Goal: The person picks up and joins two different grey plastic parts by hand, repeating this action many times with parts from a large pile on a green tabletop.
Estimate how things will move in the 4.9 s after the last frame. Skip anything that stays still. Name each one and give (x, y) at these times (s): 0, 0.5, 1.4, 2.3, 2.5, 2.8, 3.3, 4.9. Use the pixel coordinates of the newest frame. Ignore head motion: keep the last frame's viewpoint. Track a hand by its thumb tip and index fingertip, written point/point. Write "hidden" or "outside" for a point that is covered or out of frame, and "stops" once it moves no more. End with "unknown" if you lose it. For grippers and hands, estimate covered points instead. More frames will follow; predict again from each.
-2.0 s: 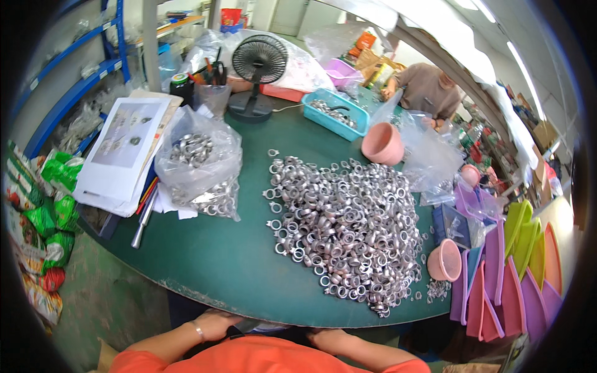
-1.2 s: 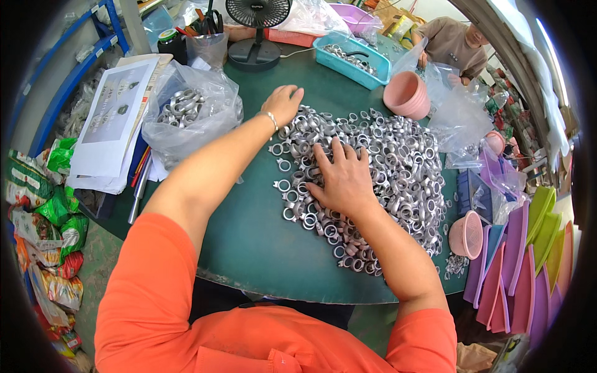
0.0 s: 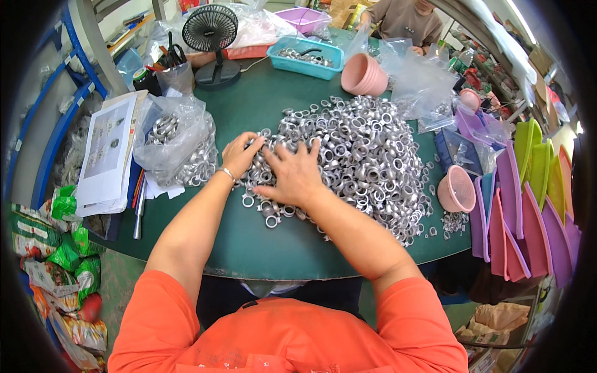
bunch of grey rings: (266, 177) (259, 208) (265, 230) (263, 223) stops
grey ring part: hidden hidden (280, 261) (280, 261) (280, 261) (282, 261) (197, 182) hidden
grey ring part: hidden hidden hidden (304, 250) (315, 258) (317, 261) (319, 262) (296, 259)
left hand: (260, 140)/(257, 140) (259, 170)/(260, 164) (233, 219)/(239, 208) (292, 282)/(288, 266) (279, 274)/(273, 268) (285, 272)/(282, 264) (201, 190)/(196, 190) (286, 271)/(284, 255)
right hand: (258, 189)/(268, 149) (256, 227)/(262, 190) (299, 254)/(301, 236) (306, 259)/(309, 251) (308, 262)/(313, 257) (315, 263)/(319, 257) (317, 275)/(321, 260) (298, 267)/(296, 262)

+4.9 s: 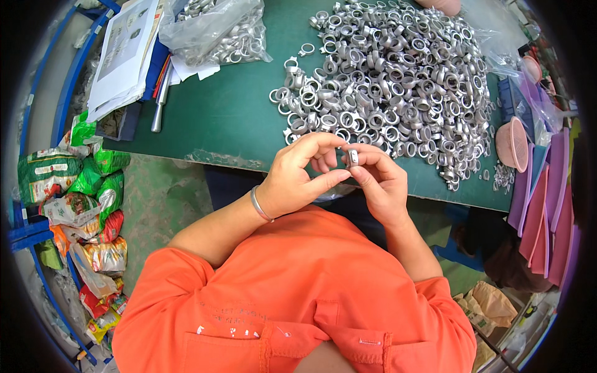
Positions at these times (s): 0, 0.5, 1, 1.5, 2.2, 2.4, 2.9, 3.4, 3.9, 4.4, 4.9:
grey ring part: (353, 158) (346, 173) (297, 193) hidden hidden hidden hidden hidden hidden hidden hidden
grey ring part: hidden hidden (352, 168) (344, 189) hidden hidden hidden hidden hidden hidden hidden
grey ring part: hidden hidden hidden hidden (359, 153) (360, 158) (331, 189) hidden hidden hidden hidden
grey ring part: hidden hidden hidden hidden hidden hidden hidden (344, 145) (353, 179) hidden hidden
grey ring part: hidden hidden hidden hidden hidden hidden (360, 153) (360, 153) (360, 153) (362, 158) (370, 181)
left hand: (339, 172)/(340, 150) (331, 170)/(334, 163) (308, 202)/(307, 190) (330, 196)/(332, 182) (310, 199)/(312, 187) (319, 195)/(321, 183) (329, 205)/(323, 192) (308, 199)/(305, 191) (313, 188)/(309, 185) (326, 168)/(328, 162) (324, 170)/(326, 166)
right hand: (352, 169)/(352, 162) (341, 186)/(363, 163) (354, 182)/(358, 174) (352, 197)/(355, 186) (364, 151)/(367, 145) (357, 165)/(362, 154) (338, 180)/(330, 182) (344, 154)/(348, 148) (369, 174)/(352, 165) (355, 166)/(365, 161) (381, 186)/(371, 169)

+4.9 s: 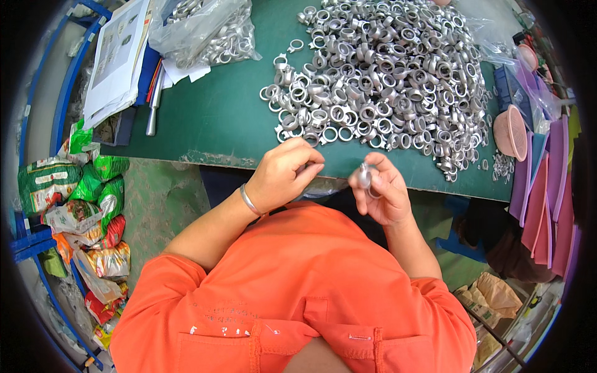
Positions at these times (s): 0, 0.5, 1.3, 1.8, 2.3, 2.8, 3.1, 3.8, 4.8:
grey ring part: (365, 175) (375, 175) (390, 174) hidden hidden hidden hidden hidden hidden
grey ring part: hidden (372, 139) (392, 153) hidden hidden hidden hidden hidden hidden
grey ring part: hidden hidden (352, 157) (351, 157) (318, 196) hidden hidden hidden hidden
grey ring part: hidden hidden hidden hidden hidden (344, 121) (350, 140) hidden hidden
grey ring part: hidden hidden hidden hidden hidden hidden hidden (292, 125) (266, 141)
left hand: (318, 166)/(319, 161) (318, 172)/(320, 168) (326, 177)/(326, 169) (330, 175)/(333, 166) (308, 156)/(334, 181) (294, 173)/(298, 171) (310, 191)/(315, 185) (299, 133)/(293, 127) (285, 143)/(284, 137)
right hand: (376, 179)/(365, 163) (372, 143)/(374, 136) (401, 154)/(393, 141) (360, 157)/(359, 148) (322, 191)/(318, 175) (337, 129)/(348, 116) (365, 122)/(344, 128) (333, 139)/(335, 130) (318, 142)/(327, 137)

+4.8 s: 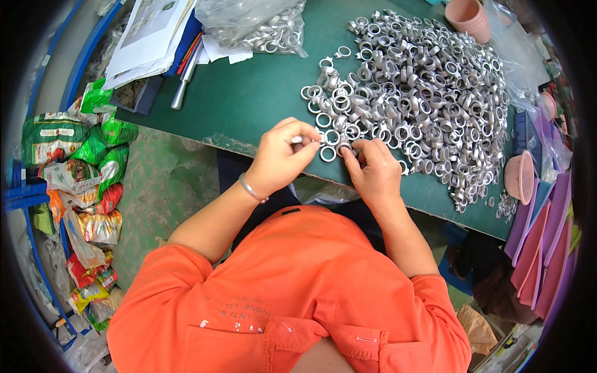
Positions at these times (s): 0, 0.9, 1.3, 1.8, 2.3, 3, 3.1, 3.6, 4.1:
grey ring part: (298, 140) (297, 146) (302, 147) (314, 155) (311, 163) (295, 199) (300, 190) hidden hidden
grey ring part: (320, 138) (321, 140) (327, 145) (335, 157) (334, 165) (299, 193) (302, 186) hidden hidden
grey ring part: (344, 150) (385, 168) hidden hidden hidden hidden hidden hidden hidden
grey ring part: hidden hidden (354, 134) (365, 169) (379, 177) (310, 194) (309, 189) hidden hidden
grey ring part: hidden hidden hidden hidden hidden hidden (360, 147) (359, 168) hidden
left hand: (317, 146)/(317, 140) (314, 139)/(318, 141) (320, 152)/(318, 141) (327, 166)/(335, 140) (324, 167)/(341, 155) (305, 178)/(316, 183) (305, 172)/(315, 177) (328, 203)/(328, 197) (331, 164)/(326, 157)
right hand: (346, 152)/(357, 149) (388, 160)/(381, 156) (356, 134)/(359, 126) (363, 162)/(358, 158) (381, 178)/(371, 169) (353, 165)/(351, 154) (363, 158)/(362, 149) (360, 178)/(363, 173) (374, 171)/(381, 171)

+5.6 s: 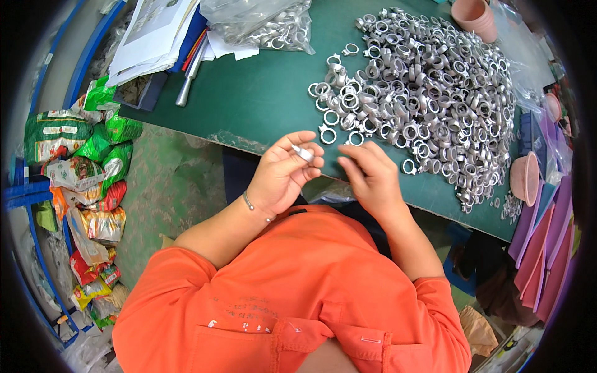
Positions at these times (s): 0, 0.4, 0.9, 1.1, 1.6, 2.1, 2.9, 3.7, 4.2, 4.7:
grey ring part: (303, 153) (297, 168) (308, 188) (315, 198) hidden hidden hidden hidden hidden hidden
grey ring part: (327, 135) (329, 153) (328, 186) (328, 197) hidden hidden hidden hidden hidden hidden
grey ring part: hidden hidden (355, 139) (355, 138) (354, 137) (321, 193) hidden hidden hidden hidden
grey ring part: hidden hidden hidden hidden hidden hidden (419, 148) (409, 169) hidden hidden
grey ring part: hidden hidden hidden hidden hidden (355, 139) (355, 139) (381, 151) (363, 170) (358, 161)
grey ring part: hidden hidden hidden hidden hidden hidden hidden (397, 159) (413, 175) hidden
left hand: (304, 151)/(311, 137) (298, 154)/(307, 144) (325, 152)/(347, 169) (320, 176)/(335, 184) (321, 172)/(325, 175) (327, 170)/(343, 186) (336, 193)/(345, 191) (373, 154)/(378, 146) (363, 166)/(372, 152) (346, 171)/(364, 145)
right hand: (342, 160)/(343, 149) (334, 165)/(337, 160) (328, 195)/(326, 188) (352, 157)/(346, 145) (363, 136)/(361, 125) (376, 150)/(375, 144) (420, 152)/(420, 135) (390, 167)/(401, 153) (427, 174)/(405, 168) (401, 177)/(409, 173)

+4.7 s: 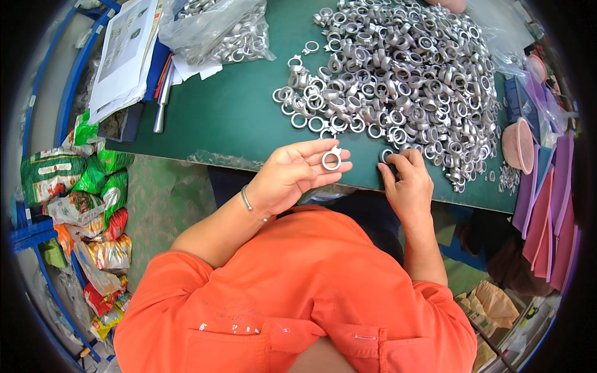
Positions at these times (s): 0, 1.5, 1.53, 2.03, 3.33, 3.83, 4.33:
grey ring part: (331, 159) (319, 160) (311, 170) (281, 204) hidden hidden hidden
grey ring part: (388, 157) (378, 158) (379, 164) (291, 200) hidden hidden hidden
left hand: (319, 171)/(336, 141) (315, 172)/(321, 147) (316, 180)/(321, 154) (295, 181)/(304, 191) (188, 5)/outside outside/(457, 350) unknown
right hand: (383, 166)/(391, 161) (391, 161)/(376, 144) (391, 161)/(378, 146) (341, 152)/(337, 143) (330, 130)/(337, 96) (336, 158)/(353, 128) (347, 156)/(358, 133)

